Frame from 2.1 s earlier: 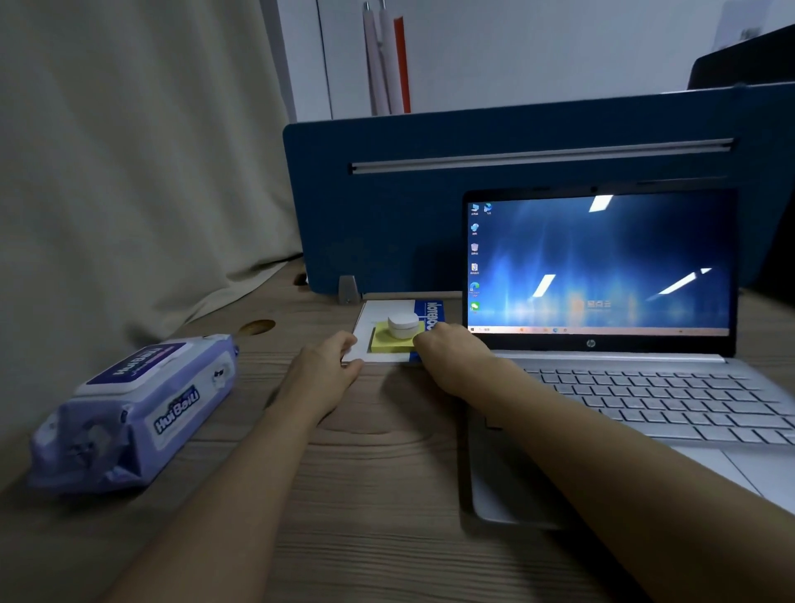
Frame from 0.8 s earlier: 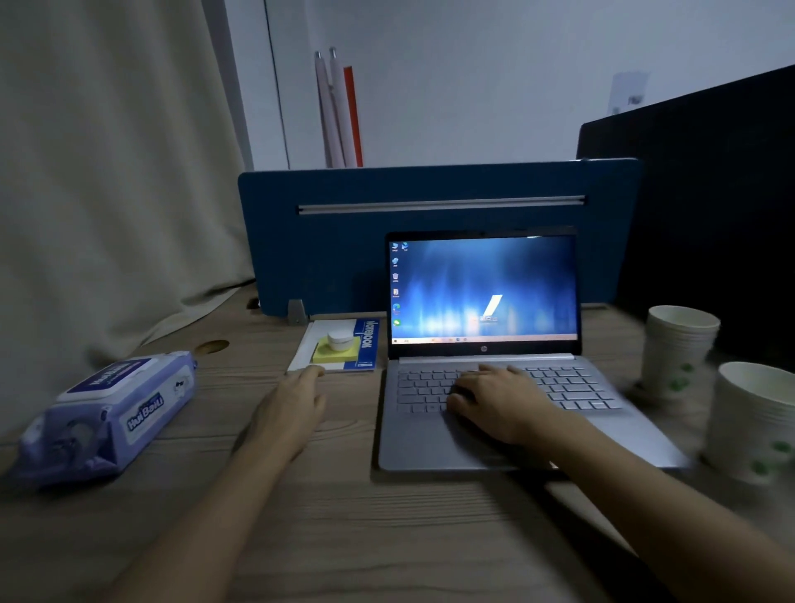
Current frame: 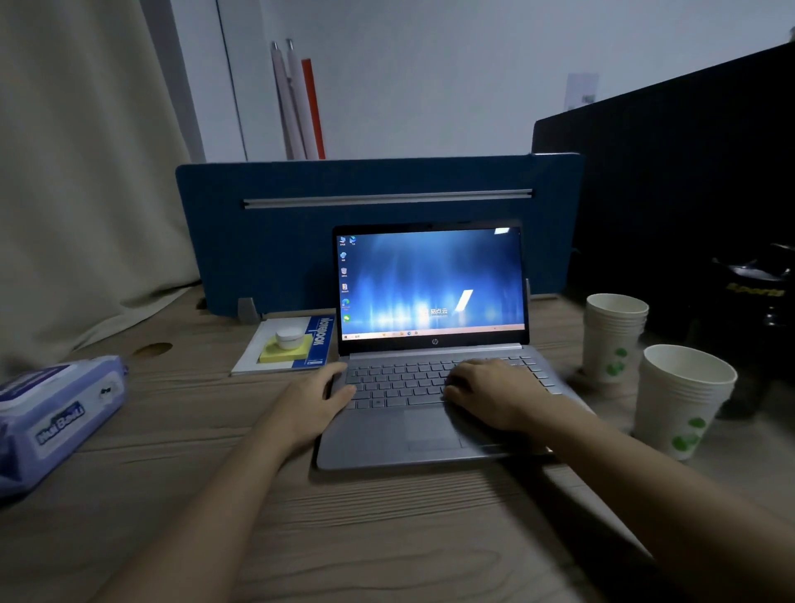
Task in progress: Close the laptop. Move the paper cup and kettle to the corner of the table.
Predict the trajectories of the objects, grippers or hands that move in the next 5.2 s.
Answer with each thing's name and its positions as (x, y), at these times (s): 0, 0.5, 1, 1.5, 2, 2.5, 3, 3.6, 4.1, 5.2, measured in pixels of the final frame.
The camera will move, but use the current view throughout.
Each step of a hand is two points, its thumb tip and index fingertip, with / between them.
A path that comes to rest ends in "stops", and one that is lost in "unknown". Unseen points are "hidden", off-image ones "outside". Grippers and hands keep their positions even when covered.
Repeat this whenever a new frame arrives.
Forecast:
silver HP laptop: (437, 351) (439, 354) (444, 353) (442, 349) (439, 383) (456, 400) (441, 373) (421, 335) (418, 328) (414, 328)
left hand: (353, 383)/(346, 358) (357, 371)/(342, 341) (359, 370)/(340, 338) (349, 367)/(330, 346) (320, 392)/(314, 375) (347, 450)/(328, 402) (353, 424)/(339, 382) (359, 363)/(341, 338) (359, 354)/(340, 333) (261, 374)/(239, 356)
right hand: (444, 386)/(451, 381) (431, 290)/(433, 261) (421, 244)/(440, 218) (433, 260)/(452, 225) (463, 376)/(476, 323) (476, 464)/(468, 419) (460, 413)/(450, 388) (434, 359)/(428, 344) (429, 351)/(423, 334) (389, 363)/(392, 348)

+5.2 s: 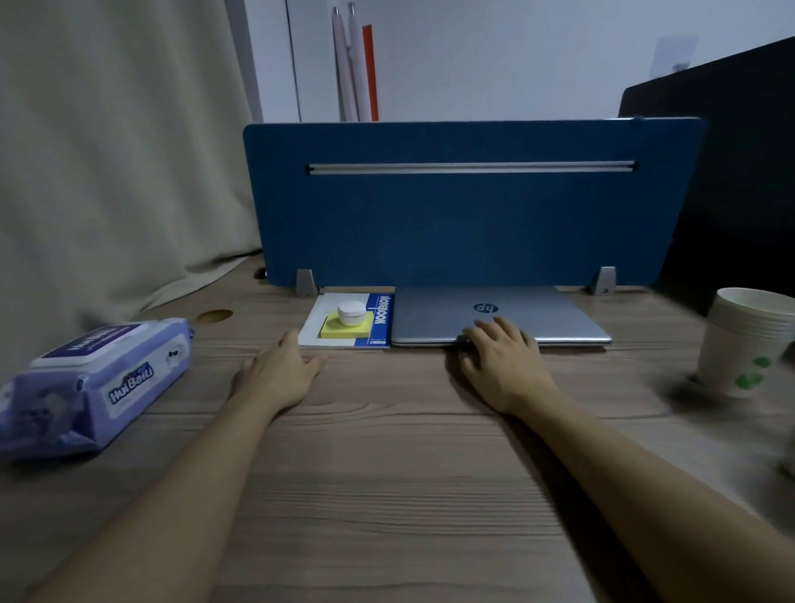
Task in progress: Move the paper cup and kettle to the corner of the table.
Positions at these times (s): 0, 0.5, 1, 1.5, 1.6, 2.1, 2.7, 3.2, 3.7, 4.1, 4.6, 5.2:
purple pack of wet wipes: (99, 383) (99, 383) (99, 383) (99, 383) (99, 383) (99, 383) (159, 354) (262, 317) (289, 296) stops
left hand: (323, 350)/(300, 330) (337, 343)/(306, 307) (335, 342)/(313, 310) (319, 355)/(311, 323) (317, 366)/(305, 332) (160, 463)/(137, 391) (152, 405)/(93, 340) (283, 347)/(236, 296) (306, 309)/(272, 276) (307, 308)/(274, 276) (349, 354)/(324, 310) (498, 475)/(458, 400)
right hand: (462, 351)/(463, 334) (429, 334)/(433, 325) (428, 335)/(431, 326) (421, 364)/(423, 338) (413, 376)/(418, 344) (311, 459)/(334, 393) (313, 393)/(325, 348) (376, 346)/(383, 315) (382, 315)/(390, 304) (387, 317)/(395, 314) (436, 357)/(441, 337) (664, 488)/(663, 429)

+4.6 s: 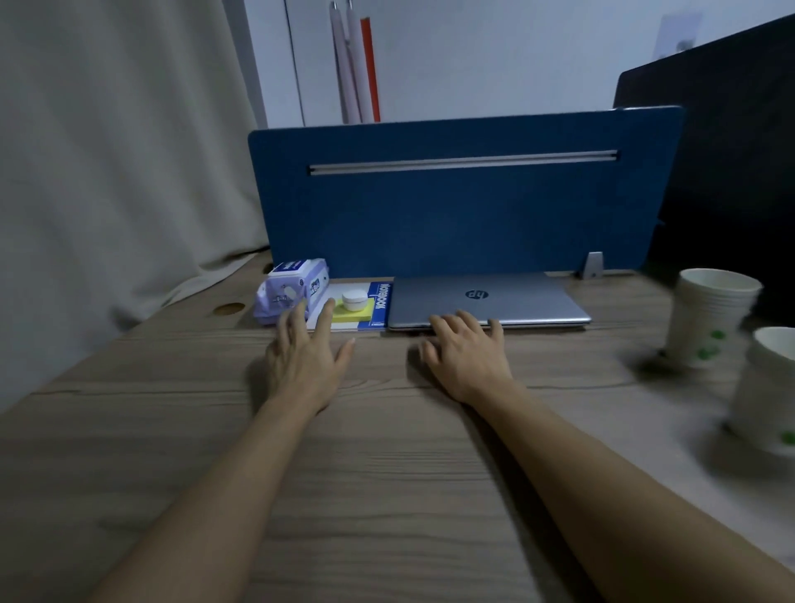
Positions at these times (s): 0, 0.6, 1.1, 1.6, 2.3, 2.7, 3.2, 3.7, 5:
stack of white paper cups: (768, 389) (768, 389) (772, 376) (709, 344) (748, 332) (759, 230) (735, 236) (715, 289) (588, 243)
stack of white paper cups: (708, 318) (708, 318) (708, 318) (708, 318) (708, 318) (708, 318) (708, 318) (700, 333) (583, 272)
left hand: (350, 338)/(327, 300) (472, 432)/(441, 373) (607, 439)/(569, 372) (619, 372)/(597, 323) (636, 380)/(614, 353) (625, 386)/(607, 355) (633, 385)/(614, 359) (630, 382)/(610, 352) (532, 306)/(524, 299)
right hand: (426, 339)/(432, 321) (611, 439)/(617, 392) (761, 433)/outside (696, 369)/(745, 326) (715, 355)/(786, 310) (727, 256)/outside (705, 253)/(774, 211) (688, 297)/(762, 265) (575, 284)/(595, 280)

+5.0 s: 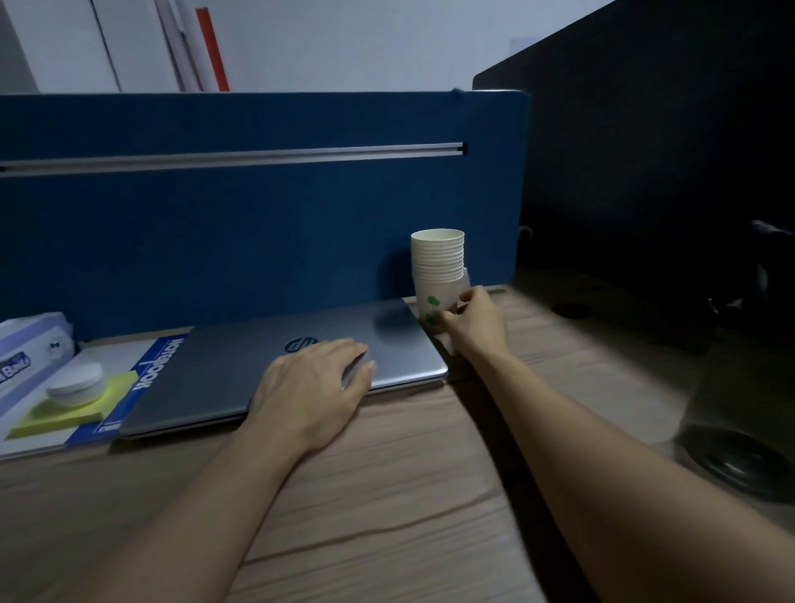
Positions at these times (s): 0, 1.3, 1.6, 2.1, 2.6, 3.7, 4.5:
dark translucent sports bottle: (753, 373) (753, 373) (753, 373) (770, 351) (608, 322) (485, 257) (480, 253)
left hand: (367, 359)/(363, 345) (409, 498)/(397, 437) outside/(433, 546) outside/(418, 511) (405, 464)/(393, 398) (387, 357)/(379, 342) (387, 357)/(381, 346)
right hand: (434, 313)/(458, 306) (574, 430)/(578, 408) (787, 543)/(771, 506) (787, 481)/outside (609, 414)/(649, 362) (481, 310)/(509, 292) (485, 314)/(501, 300)

